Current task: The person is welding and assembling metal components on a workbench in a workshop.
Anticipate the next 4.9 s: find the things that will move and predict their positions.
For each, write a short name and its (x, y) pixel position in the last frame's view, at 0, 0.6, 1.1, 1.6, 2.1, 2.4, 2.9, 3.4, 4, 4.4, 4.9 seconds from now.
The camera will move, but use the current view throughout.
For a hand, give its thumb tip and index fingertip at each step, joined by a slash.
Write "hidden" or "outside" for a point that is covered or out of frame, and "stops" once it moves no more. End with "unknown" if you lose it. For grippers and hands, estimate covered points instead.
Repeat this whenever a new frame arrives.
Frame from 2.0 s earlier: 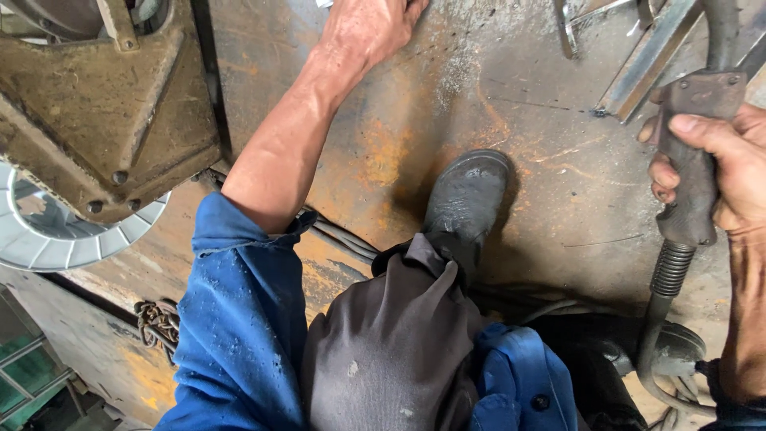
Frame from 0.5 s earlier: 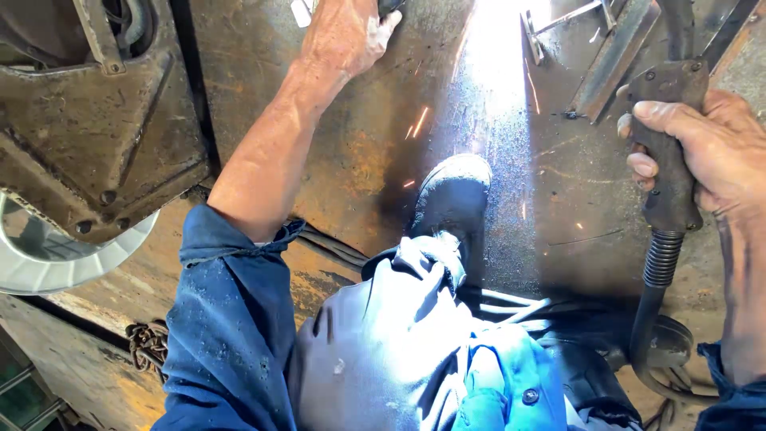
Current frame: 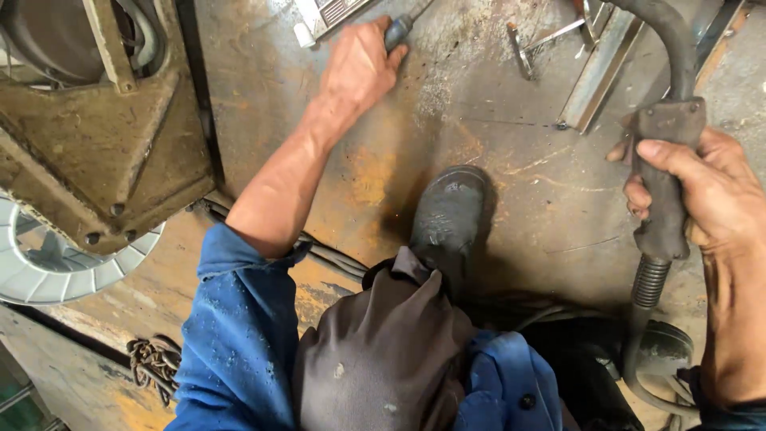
MIG welding torch: (666, 168) (667, 179) (652, 186) (656, 191) (616, 196) (625, 181) (609, 193) (626, 186) (636, 188) (622, 175) (596, 175)
long-nose pliers with dark blue handles: (403, 24) (420, 34) outside (391, 41) outside (416, 20) outside (437, 16) (452, 37) stops
left hand: (401, 50)/(390, 34) (402, 63)/(396, 43) outside (379, 66)/(377, 61) (393, 14)/outside (395, 46)/(402, 34) outside (427, 38)/(428, 22) (472, 43)/(455, 35) (473, 43)/(455, 31) (461, 51)/(449, 59)
right hand: (642, 147)/(629, 141) (631, 154)/(625, 143) (610, 164)/(608, 158) (610, 173)/(608, 161) (577, 183)/(579, 170) (581, 163)/(585, 156) (568, 176)/(573, 163) (584, 164)/(586, 157) (596, 163)/(594, 155) (581, 150)/(582, 148) (554, 156)/(558, 149)

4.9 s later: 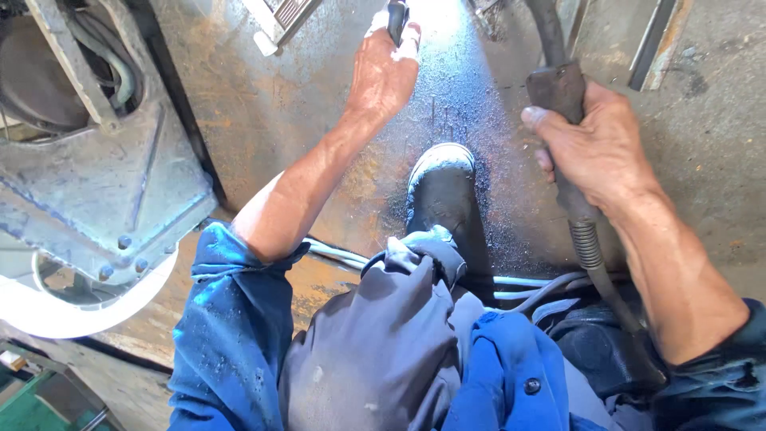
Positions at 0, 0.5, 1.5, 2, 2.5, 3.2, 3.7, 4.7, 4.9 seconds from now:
MIG welding torch: (565, 132) (542, 134) (565, 145) (575, 145) (696, 145) (689, 173) (620, 153) stops
long-nose pliers with dark blue handles: (397, 14) (393, 16) (402, 0) outside outside (551, 61) (607, 60) (724, 123) (716, 144)
left hand: (413, 25)/(405, 36) (407, 38)/(399, 61) (418, 19)/(402, 30) outside/(416, 22) (422, 9)/(440, 26) (543, 106)/(544, 116) (587, 113)/(590, 128) (711, 153)/(667, 143) (718, 170)/(661, 172)
right hand: (527, 117)/(532, 108) (508, 122)/(519, 108) (534, 129)/(543, 122) (543, 137)/(550, 122) (674, 128)/(688, 124) (670, 190)/(747, 160) (748, 276)/outside (661, 194)/(626, 171) (655, 206)/(645, 166)

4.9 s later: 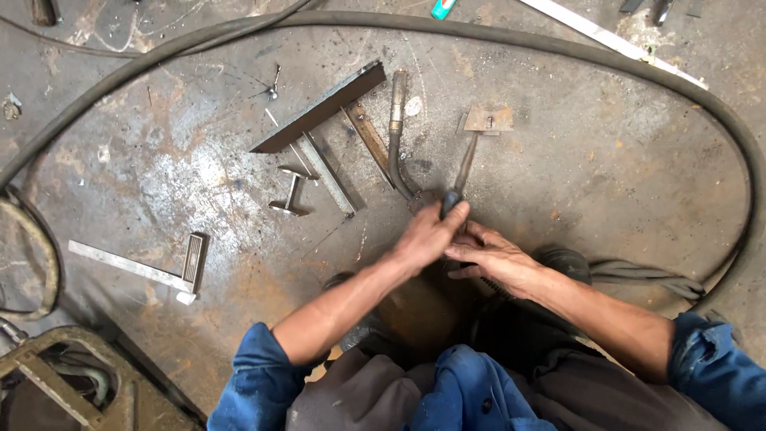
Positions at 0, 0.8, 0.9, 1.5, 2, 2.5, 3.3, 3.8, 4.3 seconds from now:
long-nose pliers with dark blue handles: (457, 192) (513, 188) (536, 181) (534, 180) (526, 178) (574, 136) (691, 97) (728, 69) (745, 36)
H-shaped steel bracket: (487, 120) (487, 120) (487, 120) (487, 120) (487, 120) (537, 77) (664, 31) (715, 2) outside
left hand: (464, 205)/(458, 220) (478, 266)/(480, 251) (475, 270)/(476, 260) (486, 296)/(481, 291) (489, 302)/(481, 301) (495, 304)/(480, 309) (500, 312)/(478, 327) (365, 278)/(358, 286) (414, 394)/(398, 367)
right hand: (451, 249)/(449, 222) (515, 226)/(507, 228) (530, 226)/(520, 222) (523, 207)/(523, 207) (513, 207)/(511, 200) (560, 157)/(553, 173) (667, 113)/(651, 127) (700, 80)/(680, 95) (698, 52)/(684, 75)

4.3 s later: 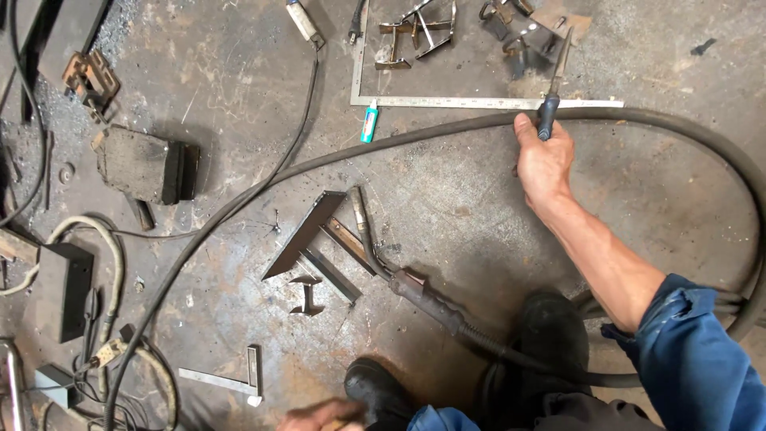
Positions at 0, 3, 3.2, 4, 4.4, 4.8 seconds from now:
long-nose pliers with dark blue handles: (552, 96) (222, 366) (267, 271) (433, 142) (465, 95) (455, 100)
H-shaped steel bracket: (394, 46) (394, 46) (394, 46) (394, 46) (394, 46) (385, 84)
right hand: (519, 118)/(521, 136) (244, 373)/(244, 354) (280, 292)/(285, 276) (439, 166)/(435, 164) (486, 140)/(498, 101) (471, 111)/(479, 95)

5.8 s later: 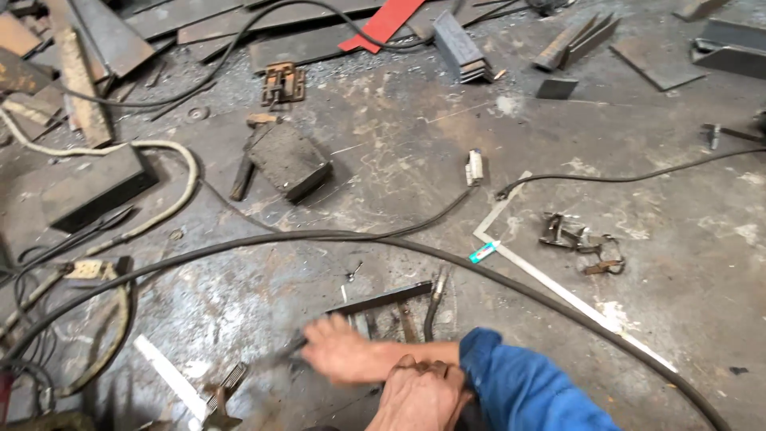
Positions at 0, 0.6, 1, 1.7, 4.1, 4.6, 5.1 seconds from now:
long-nose pliers with dark blue handles: (291, 350) (568, 253) (572, 223) (574, 213) (477, 211) hidden hidden
H-shaped steel bracket: (220, 407) outside stops
H-shaped steel bracket: (560, 231) (560, 231) (560, 231) (555, 192) outside stops
left hand: (470, 392)/(455, 368) (502, 390)/(500, 357) (498, 380)/(494, 352) (500, 377)/(498, 346) outside/(420, 408) (448, 413)/(444, 386) (457, 376)/(454, 376)
right hand: (329, 360)/(326, 354) (560, 269)/(564, 275) (569, 250)/(590, 241) (575, 241)/(590, 233) (497, 230)/(494, 217) unknown

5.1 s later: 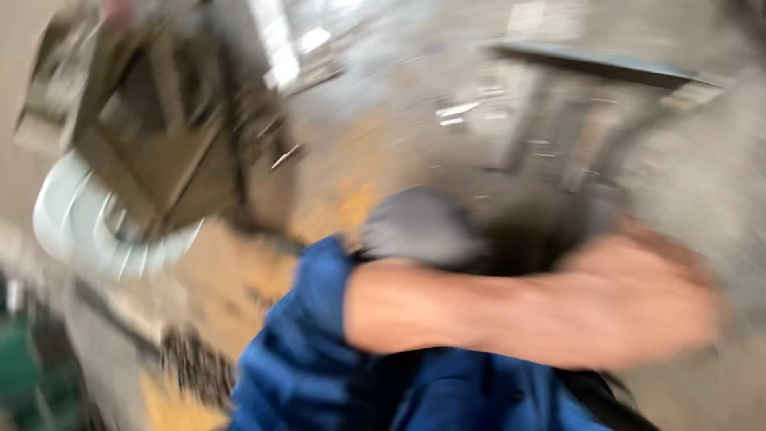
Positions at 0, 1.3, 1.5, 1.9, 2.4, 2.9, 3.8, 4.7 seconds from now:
long-nose pliers with dark blue handles: hidden outside outside outside (555, 179) (406, 174) (350, 190) (333, 204)
metal ring with welded tabs: hidden outside outside outside (470, 138) (343, 159) (258, 156) (258, 156)
left hand: (659, 324)/(652, 318) (654, 220)/(673, 190) (653, 224)/(671, 194) (598, 243)/(587, 220) (478, 268)/(464, 259) (474, 279)/(463, 260) (481, 269)/(487, 245) (487, 237)/(501, 224)
right hand: (640, 142)/(657, 124) outside outside outside (548, 216)/(567, 205) (412, 204)/(429, 193) (347, 220)/(357, 205) (330, 232)/(337, 223)

